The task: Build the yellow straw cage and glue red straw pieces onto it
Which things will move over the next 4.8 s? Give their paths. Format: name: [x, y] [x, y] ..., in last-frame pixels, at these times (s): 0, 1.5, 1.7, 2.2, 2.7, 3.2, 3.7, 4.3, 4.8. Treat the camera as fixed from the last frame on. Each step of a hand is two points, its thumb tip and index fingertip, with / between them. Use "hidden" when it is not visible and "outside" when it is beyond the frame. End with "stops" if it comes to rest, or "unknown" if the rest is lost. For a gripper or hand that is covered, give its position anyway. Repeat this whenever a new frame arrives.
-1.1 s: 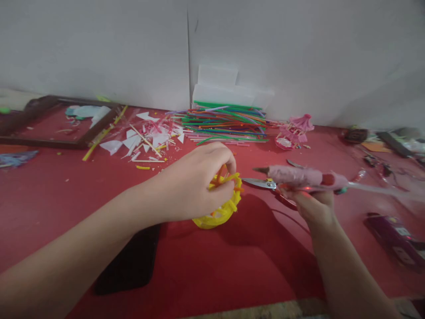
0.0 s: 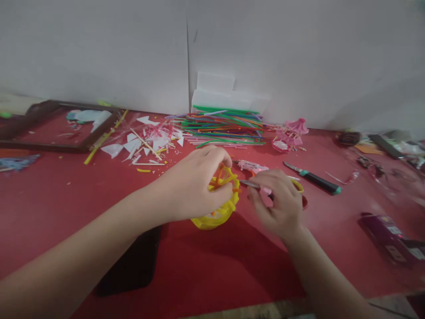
yellow straw cage: [216, 204] [213, 199] [212, 198] [210, 202] [207, 202] [204, 202] [197, 192] [194, 190] [193, 189]
pink hot glue gun: [256, 170] [282, 168] [291, 167] [287, 170] stops
scissors with red and yellow handles: [259, 187] [259, 187] [259, 187] [270, 187] [267, 200] [284, 230] [283, 228] [283, 224] [280, 220]
left hand: [226, 182]/[229, 170] [157, 183]/[170, 167] [220, 234]/[195, 172] [212, 227]/[204, 178] unknown
right hand: [252, 189]/[249, 183] [292, 175]/[295, 177] [302, 177]/[307, 177] [292, 192]/[284, 183] [284, 207]/[283, 203] [290, 234]/[316, 237] [288, 243]/[317, 247] [286, 243]/[312, 247] [301, 241]/[317, 249]

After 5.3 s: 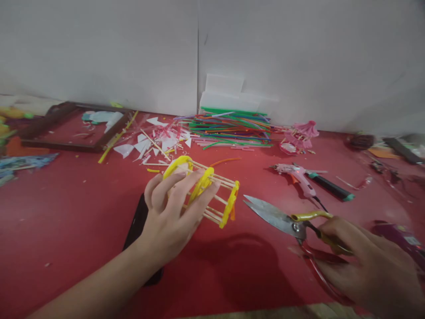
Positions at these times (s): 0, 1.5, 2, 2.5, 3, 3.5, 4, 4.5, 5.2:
yellow straw cage: [203, 188] [219, 205] [225, 202] [223, 200] [222, 201] [221, 201] [223, 198] [224, 198] [223, 194]
scissors with red and yellow handles: [297, 229] [266, 199] [266, 199] [266, 199] [266, 199] [266, 199] [266, 199] [267, 204] [283, 261]
left hand: [198, 203]/[215, 188] [209, 217]/[234, 213] [209, 223]/[221, 214] [214, 235]/[221, 222] [214, 227]/[219, 224] [212, 223]/[216, 223] [214, 221]/[216, 222] [217, 228]/[222, 226] [216, 222]/[218, 211]
right hand: [303, 241]/[322, 243] [251, 237]/[244, 223] [241, 228]/[244, 224] [230, 224]/[235, 225] [231, 231]/[233, 222] [235, 230]/[237, 219] [284, 227]/[283, 219] [292, 224]/[287, 219] [289, 275]/[307, 275]

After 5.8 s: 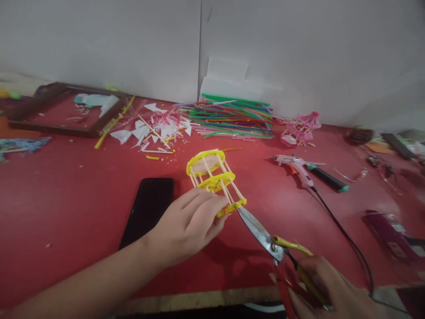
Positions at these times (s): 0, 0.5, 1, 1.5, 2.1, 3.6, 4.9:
yellow straw cage: [214, 182] [210, 180] [209, 180] [211, 178] [227, 200] [225, 198] [231, 207]
scissors with red and yellow handles: hidden hidden [272, 242] [282, 199] [275, 189] [272, 181] [272, 181]
left hand: [222, 212]/[229, 206] [220, 211]/[224, 204] [218, 211]/[221, 203] [217, 192]/[217, 176] [225, 168]/[212, 157] [221, 172]/[215, 164] [183, 178]/[176, 186]

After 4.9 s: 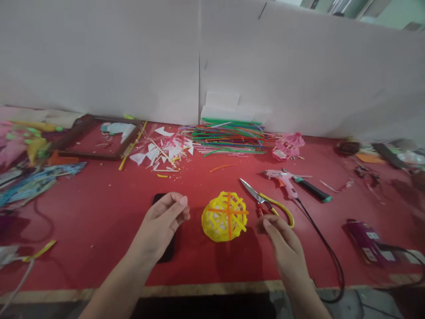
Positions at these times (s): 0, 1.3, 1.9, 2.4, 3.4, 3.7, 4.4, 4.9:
yellow straw cage: [224, 217] [224, 217] [226, 218] [226, 220] [225, 224] [224, 225] [214, 225] [213, 225]
scissors with red and yellow handles: [260, 198] [260, 199] [274, 204] [285, 230] [289, 233] [286, 230] [267, 222] [270, 215]
left hand: [188, 199]/[183, 204] [179, 167]/[173, 154] [225, 255]/[234, 210] [222, 249]/[231, 214] [220, 240]/[225, 218] [226, 244]/[224, 216] [216, 255]/[203, 196] [217, 247]/[203, 196]
right hand: [264, 220]/[260, 222] [275, 218]/[270, 208] [277, 219]/[282, 218] [285, 254]/[299, 255] [294, 260]/[316, 264] [289, 253]/[310, 258] [268, 248]/[278, 243] [269, 234]/[290, 234]

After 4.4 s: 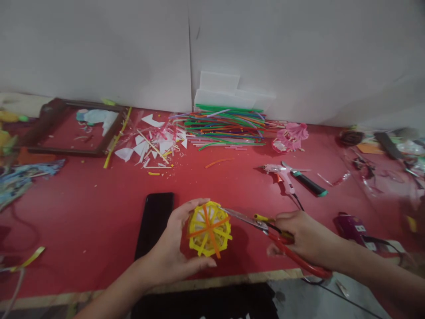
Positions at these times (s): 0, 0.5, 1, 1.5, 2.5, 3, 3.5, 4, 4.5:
scissors with red and yellow handles: [264, 227] [267, 219] [271, 234] [273, 231] [272, 231] [271, 228] [269, 221] [274, 232] [271, 232]
left hand: [212, 263]/[197, 205] [213, 252]/[198, 203] [201, 251]/[198, 207] [207, 266]/[202, 219] [202, 237]/[220, 218] [201, 237]/[218, 216] [208, 253]/[215, 216] [216, 260]/[213, 201] [224, 263]/[212, 203]
right hand: [263, 252]/[272, 243] [265, 237]/[285, 235] [278, 257]/[303, 263] [280, 261]/[308, 260] [280, 255]/[300, 256] [279, 257]/[305, 254] [266, 244]/[295, 245] [274, 253]/[297, 254] [270, 254]/[294, 255]

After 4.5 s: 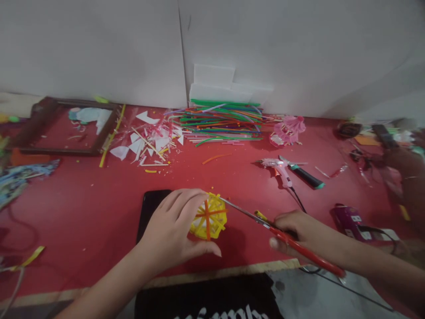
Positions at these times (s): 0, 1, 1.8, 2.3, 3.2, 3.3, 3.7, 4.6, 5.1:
left hand: [221, 256]/[209, 198] [218, 255]/[207, 195] [201, 235]/[201, 192] [216, 242]/[198, 195] [205, 188]/[203, 188] [205, 187]/[203, 188] [203, 187]/[200, 186] [192, 241]/[214, 194] [217, 250]/[215, 205]
right hand: [267, 246]/[291, 246] [258, 243]/[278, 242] [267, 254]/[292, 254] [261, 248]/[289, 250] [257, 244]/[285, 242] [257, 245]/[285, 243] [257, 246]/[282, 245] [261, 241]/[285, 240] [263, 242]/[285, 245]

